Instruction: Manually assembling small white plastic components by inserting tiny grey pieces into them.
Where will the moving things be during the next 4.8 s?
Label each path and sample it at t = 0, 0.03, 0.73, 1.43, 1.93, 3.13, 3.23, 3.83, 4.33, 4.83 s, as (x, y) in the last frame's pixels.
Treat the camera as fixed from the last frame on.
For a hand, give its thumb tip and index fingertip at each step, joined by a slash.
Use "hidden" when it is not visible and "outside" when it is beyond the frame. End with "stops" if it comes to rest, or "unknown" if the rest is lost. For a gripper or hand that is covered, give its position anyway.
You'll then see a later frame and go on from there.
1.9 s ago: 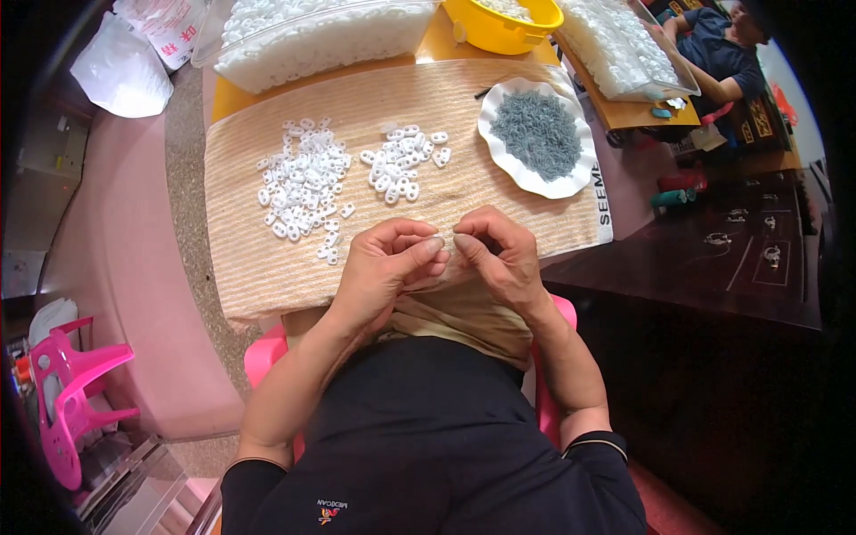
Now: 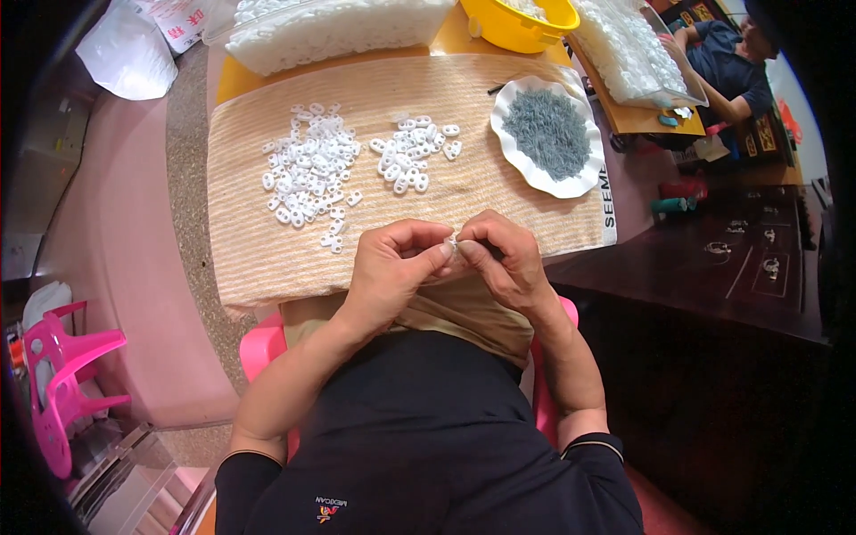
small white plastic part with metal insert: (451, 243) (451, 243) (445, 236) (445, 233) (438, 232) (397, 198) (398, 197) (409, 205) (412, 208) (416, 210)
white oval plastic cover with holes: (420, 182) (420, 182) (420, 182) (420, 182) (420, 182) (423, 191) (427, 190) (451, 188) (446, 189) (437, 205)
left hand: (447, 247)/(451, 235) (447, 247)/(451, 235) (444, 242)/(446, 232) (441, 237)/(443, 226) (438, 237)/(440, 227) (394, 203)/(395, 191) (394, 204)/(394, 191) (405, 209)/(404, 199) (407, 212)/(408, 203) (409, 214)/(411, 206)
right hand: (465, 244)/(466, 243) (465, 245)/(466, 243) (454, 241)/(451, 241) (459, 239)/(452, 231) (452, 237)/(447, 236) (430, 198)/(431, 181) (436, 196)/(436, 178) (447, 199)/(445, 179) (447, 199)/(441, 179) (440, 217)/(432, 194)

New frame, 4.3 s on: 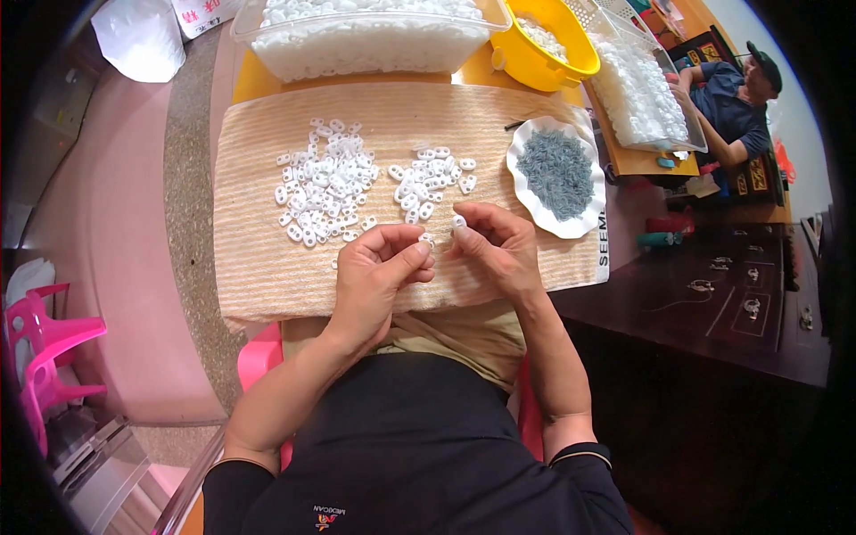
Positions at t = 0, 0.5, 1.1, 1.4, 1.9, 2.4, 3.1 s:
small white plastic part with metal insert: (427, 239) (429, 241) (431, 243) (433, 244) (435, 246) (439, 249) (449, 261)
white oval plastic cover with holes: (459, 222) (449, 237) (449, 239) (446, 242) (445, 245) (448, 249) (458, 260)
left hand: (422, 243)/(422, 233) (423, 245)/(424, 236) (426, 248)/(426, 236) (428, 249)/(429, 238) (431, 249)/(435, 240) (435, 251)/(439, 245) (442, 261)/(443, 254)
right hand: (459, 232)/(454, 211) (451, 249)/(444, 225) (450, 251)/(443, 228) (450, 253)/(442, 229) (448, 257)/(440, 233) (452, 259)/(443, 236) (459, 271)/(448, 247)

